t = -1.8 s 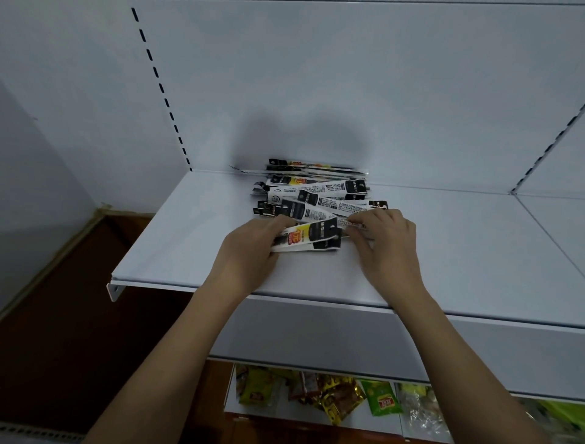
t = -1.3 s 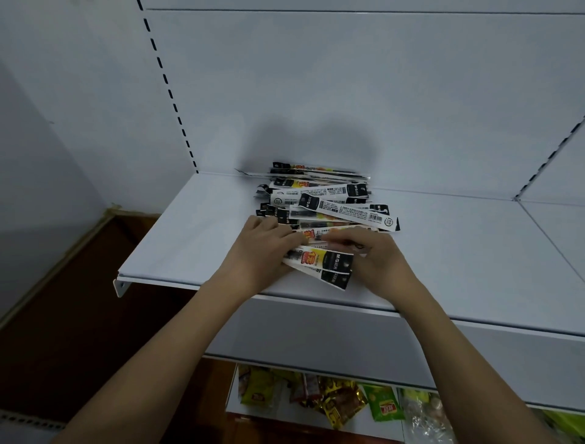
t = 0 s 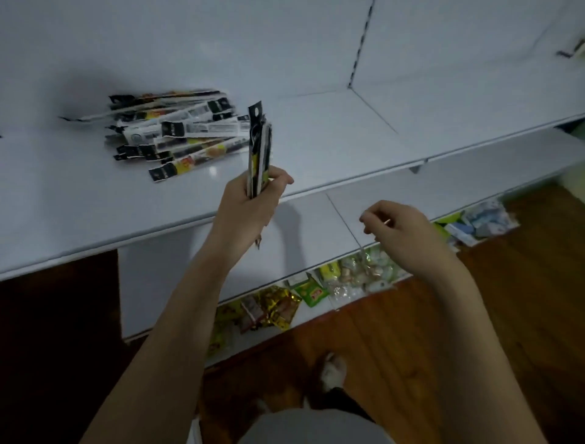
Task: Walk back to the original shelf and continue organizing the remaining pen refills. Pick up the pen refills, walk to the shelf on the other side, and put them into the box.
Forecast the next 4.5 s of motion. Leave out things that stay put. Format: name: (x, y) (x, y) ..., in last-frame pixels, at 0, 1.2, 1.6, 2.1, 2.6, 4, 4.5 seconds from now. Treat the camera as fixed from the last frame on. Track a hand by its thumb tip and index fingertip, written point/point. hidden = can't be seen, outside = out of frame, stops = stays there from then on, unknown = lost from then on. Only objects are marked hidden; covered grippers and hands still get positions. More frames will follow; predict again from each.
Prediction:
bunch of packaged pen refills: (259, 169) outside outside outside outside outside outside
left hand: (280, 177)/(288, 187) outside outside outside outside outside outside
right hand: (364, 213)/(360, 225) outside outside outside outside outside outside

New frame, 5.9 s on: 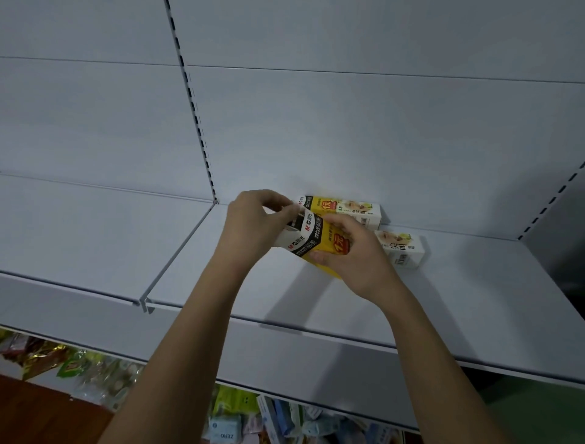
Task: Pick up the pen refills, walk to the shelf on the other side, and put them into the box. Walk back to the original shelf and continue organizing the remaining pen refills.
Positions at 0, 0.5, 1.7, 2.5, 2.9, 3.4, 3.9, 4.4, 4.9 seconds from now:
yellow and white refill box: (326, 240) (344, 268) hidden hidden hidden hidden hidden hidden hidden
left hand: (295, 204)/(294, 208) (303, 250)/(307, 251) outside outside outside outside outside outside outside
right hand: (309, 254)/(320, 217) (315, 281)/(322, 244) outside outside outside outside outside outside outside

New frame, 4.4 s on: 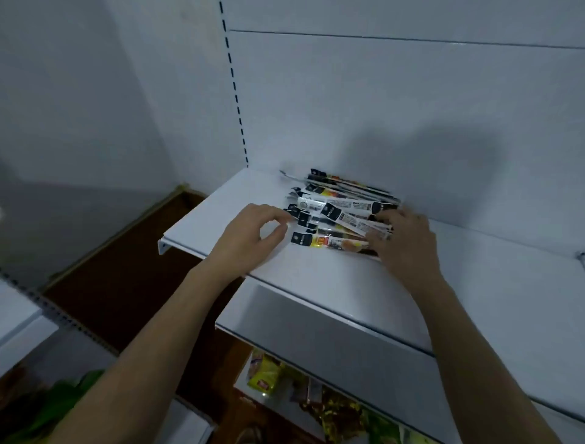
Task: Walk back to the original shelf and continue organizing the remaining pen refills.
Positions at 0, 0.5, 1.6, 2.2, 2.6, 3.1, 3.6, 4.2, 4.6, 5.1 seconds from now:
bunch of packaged pen refills: hidden hidden (308, 224) (313, 218) (312, 225) (299, 208) (308, 226) (321, 236) (326, 240) (321, 194)
left hand: (285, 224)/(293, 219) (333, 223)/(338, 205) (316, 237)/(313, 221) (314, 222)/(319, 211) (322, 231)/(323, 211) (291, 216)/(303, 199) (302, 228)/(314, 214) (331, 241)/(332, 227) (341, 241)/(340, 228) (328, 213)/(314, 222)
right hand: (371, 233)/(376, 219) (331, 216)/(331, 217) (318, 234)/(310, 226) (373, 241)/(377, 231) (378, 234)/(374, 234) (402, 235)/(393, 223) (373, 252)/(372, 244) (387, 223)/(370, 220) (359, 233)/(352, 219) (364, 227)/(351, 236)

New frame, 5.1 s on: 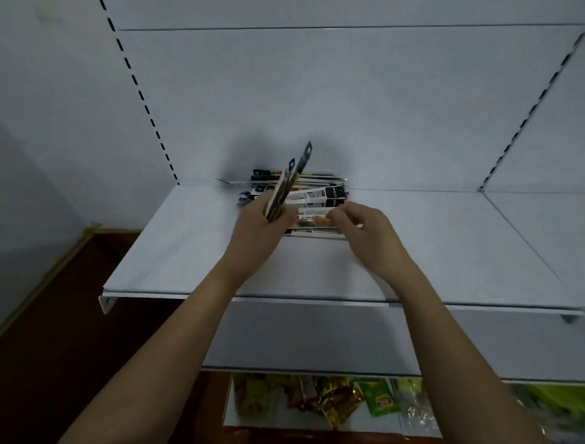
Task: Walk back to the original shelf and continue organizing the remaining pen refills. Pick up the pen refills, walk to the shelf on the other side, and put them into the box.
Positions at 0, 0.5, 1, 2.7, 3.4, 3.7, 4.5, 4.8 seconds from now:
bunch of packaged pen refills: (282, 190) (357, 215) outside outside outside outside outside outside
left hand: (295, 207)/(283, 220) (387, 227)/(369, 251) outside outside outside outside outside outside
right hand: (333, 211)/(325, 223) (459, 336)/(450, 339) outside unknown

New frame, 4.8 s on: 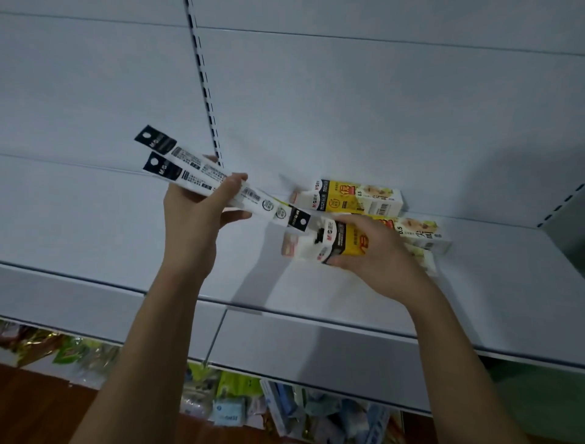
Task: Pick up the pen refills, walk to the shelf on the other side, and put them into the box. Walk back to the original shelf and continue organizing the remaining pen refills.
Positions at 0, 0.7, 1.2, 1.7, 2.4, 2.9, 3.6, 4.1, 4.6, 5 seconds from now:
yellow and white refill box: (355, 243) (332, 217) (334, 217) (329, 216) (317, 223) (320, 233) (336, 259) (340, 261) (340, 261) hidden
bunch of packaged pen refills: (222, 184) (236, 139) (245, 145) (286, 170) (273, 202) hidden hidden hidden hidden hidden
left hand: (235, 178)/(226, 167) (262, 143)/(245, 133) (270, 143)/(254, 133) (315, 180)/(306, 175) (259, 190)/(260, 187) (271, 217)/(274, 214) (274, 235)/(282, 226) (189, 296)/(182, 281) outside outside
right hand: (325, 259)/(330, 218) (307, 228)/(319, 185) (312, 226)/(323, 183) (301, 226)/(311, 189) (284, 237)/(292, 196) (286, 248)/(295, 206) (302, 249)/(315, 218) (238, 291)/(237, 291) outside outside

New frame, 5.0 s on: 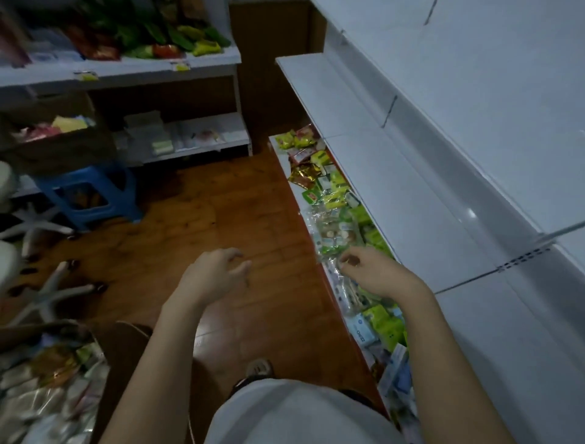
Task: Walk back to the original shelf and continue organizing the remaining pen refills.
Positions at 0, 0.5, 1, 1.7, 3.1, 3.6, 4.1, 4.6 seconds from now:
left hand: (252, 260)/(243, 253) (225, 177)/(220, 176) (218, 95)/(213, 99) (218, 28)/(215, 35) outside outside outside outside
right hand: (339, 261)/(337, 262) (284, 167)/(284, 169) (272, 86)/(272, 91) (254, 34)/(256, 40) outside outside outside outside

